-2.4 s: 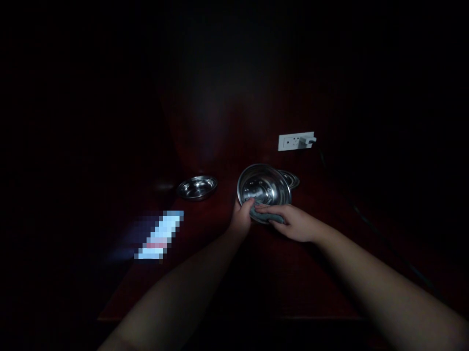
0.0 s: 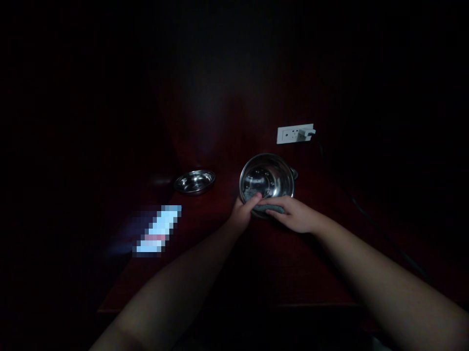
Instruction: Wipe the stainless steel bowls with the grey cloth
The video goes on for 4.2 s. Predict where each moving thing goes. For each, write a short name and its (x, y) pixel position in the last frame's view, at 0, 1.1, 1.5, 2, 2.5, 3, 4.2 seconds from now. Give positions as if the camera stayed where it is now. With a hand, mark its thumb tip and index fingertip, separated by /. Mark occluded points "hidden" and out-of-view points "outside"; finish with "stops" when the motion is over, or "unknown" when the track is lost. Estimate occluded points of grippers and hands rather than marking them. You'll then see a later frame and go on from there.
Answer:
deep stainless steel bowl: (267, 183) (265, 184) (269, 185) (277, 191) (269, 190) (265, 187) (267, 186)
grey cloth: (267, 207) (269, 202) (270, 204) (280, 180) (267, 210) (268, 199) (267, 209)
left hand: (258, 193)/(258, 190) (260, 194)/(255, 186) (261, 196)/(259, 186) (268, 201)/(265, 187) (249, 191)/(256, 190) (256, 194)/(253, 186) (261, 195)/(260, 190)
right hand: (266, 213)/(253, 206) (272, 210)/(260, 204) (265, 207)/(253, 198) (279, 184)/(274, 171) (273, 214)/(255, 209) (279, 209)/(265, 204) (266, 212)/(250, 198)

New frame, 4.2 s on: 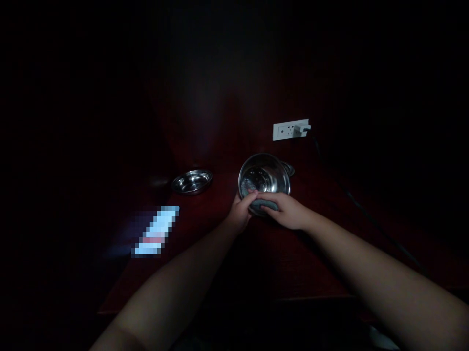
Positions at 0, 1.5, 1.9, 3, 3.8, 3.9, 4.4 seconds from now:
grey cloth: (264, 206) (263, 207) (269, 181) (259, 205) stops
left hand: (257, 193)/(257, 187) (252, 194)/(248, 184) (259, 199)/(260, 188) (246, 186)/(246, 181) stops
right hand: (264, 209)/(247, 196) (265, 212)/(249, 204) (276, 197)/(263, 178) (270, 211)/(249, 202) (267, 211)/(253, 203) stops

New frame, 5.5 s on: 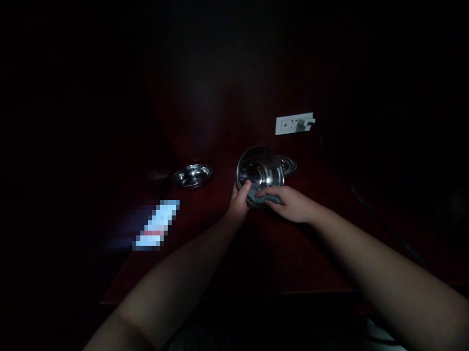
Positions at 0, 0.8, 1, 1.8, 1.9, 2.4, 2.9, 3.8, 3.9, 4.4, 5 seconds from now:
left hand: (249, 182)/(248, 177) (259, 192)/(255, 179) (259, 189)/(258, 180) (243, 179)/(250, 179) stops
right hand: (266, 203)/(256, 199) (267, 196)/(254, 185) (266, 197)/(252, 188) (267, 204)/(255, 200) stops

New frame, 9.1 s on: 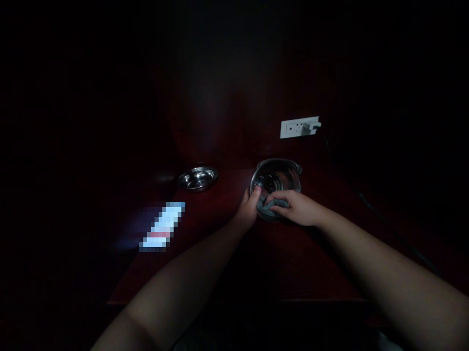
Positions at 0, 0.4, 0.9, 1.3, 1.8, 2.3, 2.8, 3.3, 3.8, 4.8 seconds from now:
grey cloth: (271, 206) (275, 199) (278, 182) (269, 204) stops
right hand: (271, 209)/(265, 207) (274, 201)/(269, 200) (284, 185)/(277, 175) (268, 214)/(257, 207) (270, 213)/(260, 207) (274, 213)/(270, 212) (273, 213)/(267, 209) (273, 214)/(267, 210) (273, 214)/(267, 210) (274, 210)/(266, 208)

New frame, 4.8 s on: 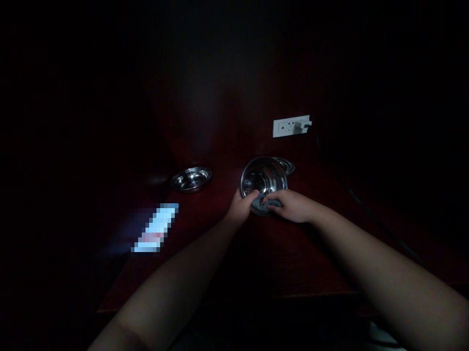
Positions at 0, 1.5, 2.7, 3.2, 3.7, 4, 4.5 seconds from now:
deep stainless steel bowl: (264, 185) (265, 185) (264, 182) (264, 182) (267, 184) (273, 192) (262, 188)
grey cloth: (265, 204) (265, 204) (266, 192) (268, 188) (268, 201) (267, 178) (265, 191)
right hand: (269, 208)/(261, 206) (268, 207)/(261, 205) (269, 198)/(255, 189) (278, 200)/(264, 193) (265, 203)/(251, 195) (278, 194)/(260, 180) (279, 201)/(266, 196)

